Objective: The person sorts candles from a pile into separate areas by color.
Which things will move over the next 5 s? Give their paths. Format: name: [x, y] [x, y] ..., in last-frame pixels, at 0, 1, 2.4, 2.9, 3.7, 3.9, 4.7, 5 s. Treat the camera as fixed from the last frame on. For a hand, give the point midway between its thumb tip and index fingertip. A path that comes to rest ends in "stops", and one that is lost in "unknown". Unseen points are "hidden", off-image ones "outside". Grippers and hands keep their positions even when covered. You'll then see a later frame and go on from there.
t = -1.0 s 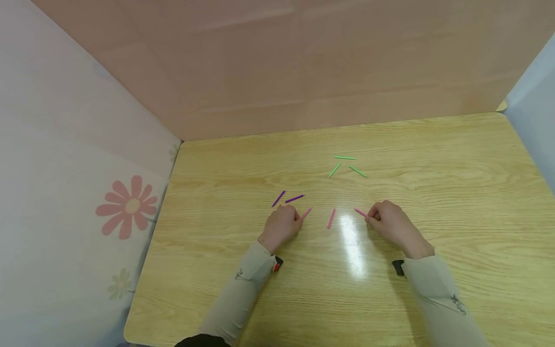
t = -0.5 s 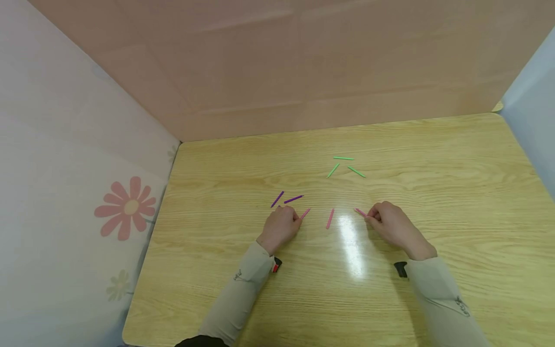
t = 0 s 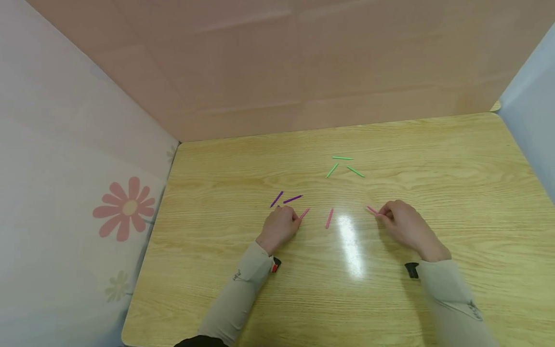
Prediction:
pink candle: [375, 212] [394, 211] stops
pink candle: [304, 215] [303, 215] [303, 215] [303, 215] [312, 214] [317, 214] [347, 221] [358, 227]
left hand: [303, 225] [303, 225] [304, 225] [303, 227] [313, 224] [318, 223] [345, 231] [357, 236]
right hand: [386, 220] [406, 219] [408, 217] [410, 217] [412, 219] stops

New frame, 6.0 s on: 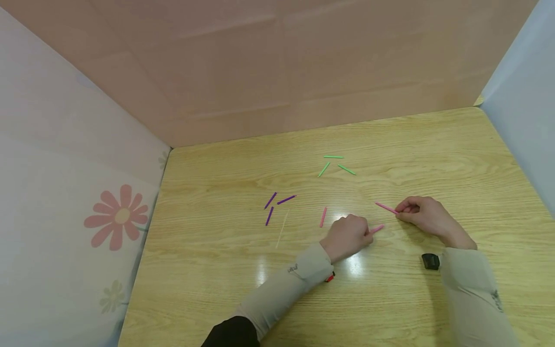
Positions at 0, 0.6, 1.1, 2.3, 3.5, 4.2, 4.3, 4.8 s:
left hand: [371, 243] [374, 243] [378, 242] [376, 240] [326, 224] [326, 228] [326, 228] [324, 233]

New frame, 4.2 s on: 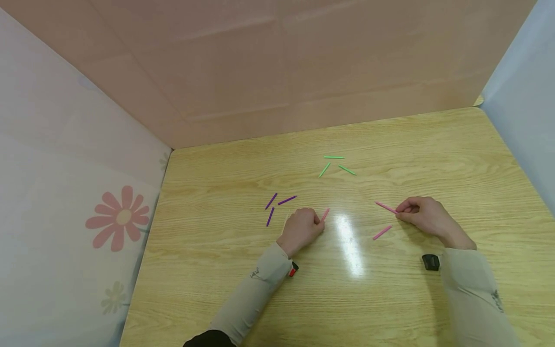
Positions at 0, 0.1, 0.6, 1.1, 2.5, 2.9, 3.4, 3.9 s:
pink candle: [324, 217] [324, 217] [324, 218] [325, 219] [330, 219] [342, 219] [356, 217] [363, 217]
left hand: [327, 228] [326, 228] [324, 233] [322, 233] [325, 230] [336, 229] [350, 225] [359, 223]

